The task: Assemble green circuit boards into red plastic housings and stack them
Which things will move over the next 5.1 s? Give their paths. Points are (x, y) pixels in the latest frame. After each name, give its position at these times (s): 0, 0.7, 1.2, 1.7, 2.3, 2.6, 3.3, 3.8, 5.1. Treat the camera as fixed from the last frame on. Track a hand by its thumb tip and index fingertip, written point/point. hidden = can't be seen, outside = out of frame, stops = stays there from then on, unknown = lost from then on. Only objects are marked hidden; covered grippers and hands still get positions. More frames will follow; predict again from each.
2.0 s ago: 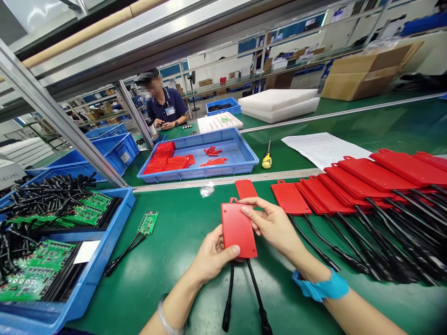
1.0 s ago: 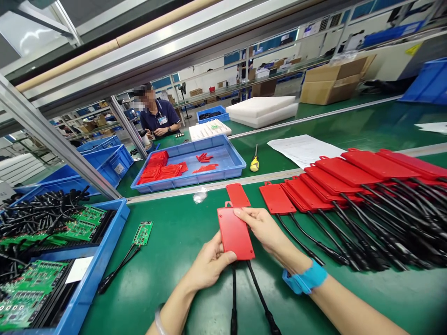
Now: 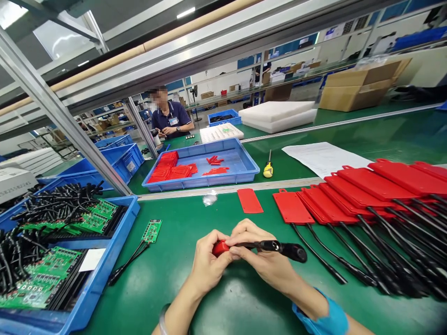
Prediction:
red plastic housing with two black cables: (222, 248) (221, 247) (223, 254) (226, 254) (229, 254) (230, 260) (220, 242) (222, 243) (303, 200)
left hand: (239, 250)/(233, 248) (234, 247)/(228, 245) (232, 261)/(227, 250) (240, 257)/(235, 250) (241, 257)/(231, 253) (243, 262)/(228, 261) (235, 263)/(233, 258) (209, 229)/(210, 211) (212, 224)/(221, 222)
right hand: (231, 245)/(226, 245) (229, 243)/(229, 242) (233, 254)/(230, 253) (234, 246)/(234, 252) (238, 243)/(241, 254) (234, 245)/(242, 257) (236, 245)/(228, 242) (234, 243)/(220, 231) (299, 209)/(310, 205)

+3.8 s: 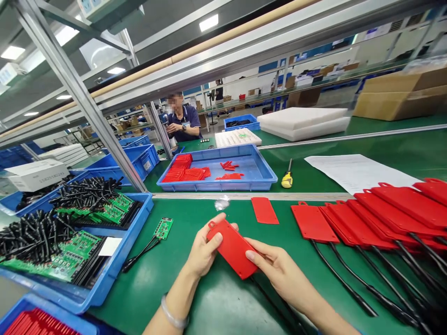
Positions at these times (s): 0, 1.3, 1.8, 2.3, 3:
red plastic housing with two black cables: (233, 248) (326, 215) (322, 217) (318, 219) (318, 219)
green circuit board with two black cables: (163, 228) (163, 228) (163, 228) (168, 225) (238, 231)
left hand: (221, 233)/(223, 216) (223, 229)/(233, 227) (214, 221)/(218, 219) (161, 243)/(165, 231) (196, 177)/(194, 173)
right hand: (246, 250)/(231, 237) (320, 224)/(335, 222) unknown

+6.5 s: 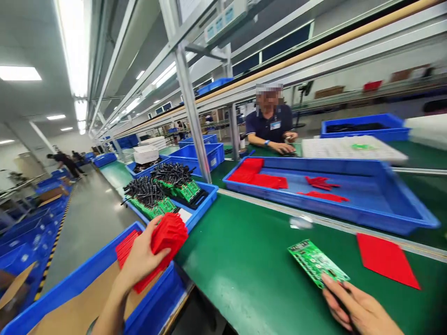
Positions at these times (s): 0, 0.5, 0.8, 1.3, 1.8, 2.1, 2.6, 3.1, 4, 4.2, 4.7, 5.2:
green circuit board with two black cables: (318, 264) (315, 264) (315, 264) (329, 255) (310, 245) (303, 247) (297, 253) (300, 261) (280, 243) (280, 245) (280, 245) (278, 241)
stack of red housing shells: (168, 237) (235, 204) (240, 206) (239, 202) stops
red housing shell with hanging tab: hidden hidden hidden (254, 204) (290, 242) (291, 244) (290, 249) (298, 259) (276, 241) stops
left hand: (168, 245)/(164, 217) (234, 201)/(229, 194) (234, 203)/(232, 197) (249, 208)/(250, 199) (295, 261)/(302, 231) (307, 257)/(289, 219) (296, 239)/(284, 222) (308, 252)/(303, 234) (289, 236)/(270, 214) (289, 237)/(270, 215) (287, 237)/(271, 213) (286, 235)/(269, 213)
right hand: (317, 270)/(333, 304) (312, 273)/(324, 301) (313, 270)/(325, 299) (359, 264)/(333, 278) (321, 270)/(314, 243) (316, 274)/(308, 248) (305, 277)/(296, 255) (314, 265)/(309, 290) (300, 271)/(300, 288) (298, 272)/(298, 292) (292, 266)/(287, 288) (307, 266)/(309, 280)

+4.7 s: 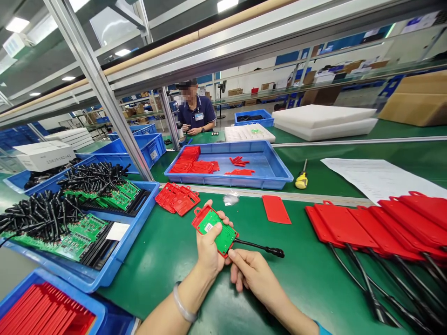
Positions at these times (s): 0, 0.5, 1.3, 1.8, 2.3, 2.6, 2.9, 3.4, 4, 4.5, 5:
green circuit board with two black cables: (217, 232) (215, 229) (217, 231) (217, 231) (219, 231) (229, 237) (242, 225) (237, 221) (242, 227) (236, 222) (239, 225)
red housing shell with hanging tab: (214, 230) (213, 229) (215, 229) (215, 230) (218, 230) (227, 235) (242, 223) (237, 219) (242, 225) (235, 220) (239, 223)
left hand: (221, 223)/(206, 202) (220, 221)/(205, 202) (221, 222)/(209, 202) (221, 223)/(209, 202) (226, 225)/(215, 201) (240, 235)/(234, 209) (245, 232)/(243, 226) (240, 231)/(242, 229) (246, 235)/(243, 234) (245, 234)/(241, 227) (247, 236)/(243, 227)
right hand: (228, 249)/(226, 268) (238, 245)/(240, 253) (237, 239)/(236, 258) (236, 244)/(241, 254) (235, 242)/(239, 252) (235, 248)/(234, 245) (244, 236)/(247, 241) (242, 246)/(240, 228) (246, 236)/(247, 235) (242, 248)/(240, 230) (248, 237)/(246, 236)

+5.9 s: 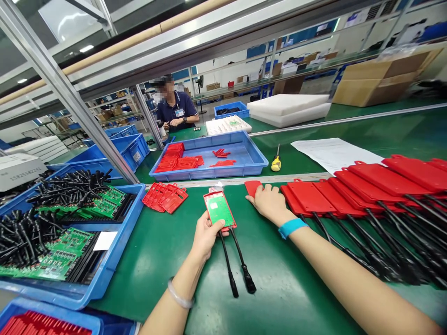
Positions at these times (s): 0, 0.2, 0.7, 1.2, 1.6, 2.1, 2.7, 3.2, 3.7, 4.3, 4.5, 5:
green circuit board with two black cables: (220, 211) (221, 211) (216, 210) (229, 217) (229, 222) (230, 224) hidden hidden hidden hidden hidden hidden
flat red plastic cover: (254, 190) (247, 195) (242, 215) (257, 202) (250, 222) (247, 227) (248, 228) (252, 228) (258, 223) (236, 224) (238, 230) (240, 227)
red housing shell with hanging tab: (220, 210) (221, 210) (215, 208) (230, 216) (229, 222) (230, 225) (244, 229) (249, 231) (254, 226) (230, 231) (233, 235) (234, 234)
left hand: (228, 219)/(223, 211) (228, 220)/(225, 213) (224, 218)/(221, 212) (230, 219)/(235, 218) (237, 224)/(237, 220) (239, 224)/(245, 225) (245, 229)/(246, 224) (244, 232)/(250, 224) (239, 234)/(242, 210) (237, 232)/(235, 228) (246, 236)/(242, 237) (239, 233)/(238, 232)
right hand: (249, 195)/(259, 188) (249, 203)/(252, 193) (239, 222)/(237, 211) (270, 196)/(271, 194) (256, 205)/(251, 202) (250, 210)/(248, 208) (250, 212)/(249, 207) (253, 212)/(242, 220) (253, 211)/(248, 214) (249, 237)/(234, 215) (243, 231)/(238, 230) (238, 237)/(237, 225)

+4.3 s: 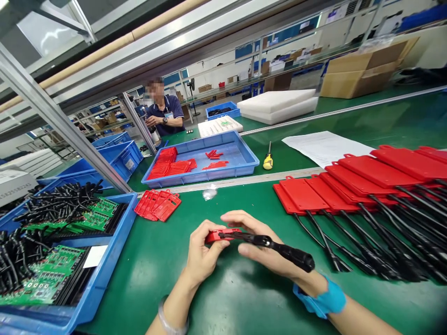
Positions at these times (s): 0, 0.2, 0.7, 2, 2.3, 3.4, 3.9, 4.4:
flat red plastic cover: (221, 233) (222, 239) (223, 236) (208, 230) (211, 227) hidden hidden hidden
red housing shell with hanging tab: (220, 238) (222, 243) (223, 241) (209, 232) (211, 229) hidden hidden hidden
left hand: (227, 239)/(226, 235) (236, 242)/(233, 244) (229, 240)/(229, 238) (208, 220)/(209, 216) (207, 219)/(205, 214) (213, 219)/(217, 216) (106, 215)/(102, 211) (42, 238)/(46, 231)
right hand: (236, 245)/(222, 221) (231, 239)/(225, 238) (226, 245)/(225, 231) (237, 244)/(224, 244) (223, 255)/(218, 231) unknown

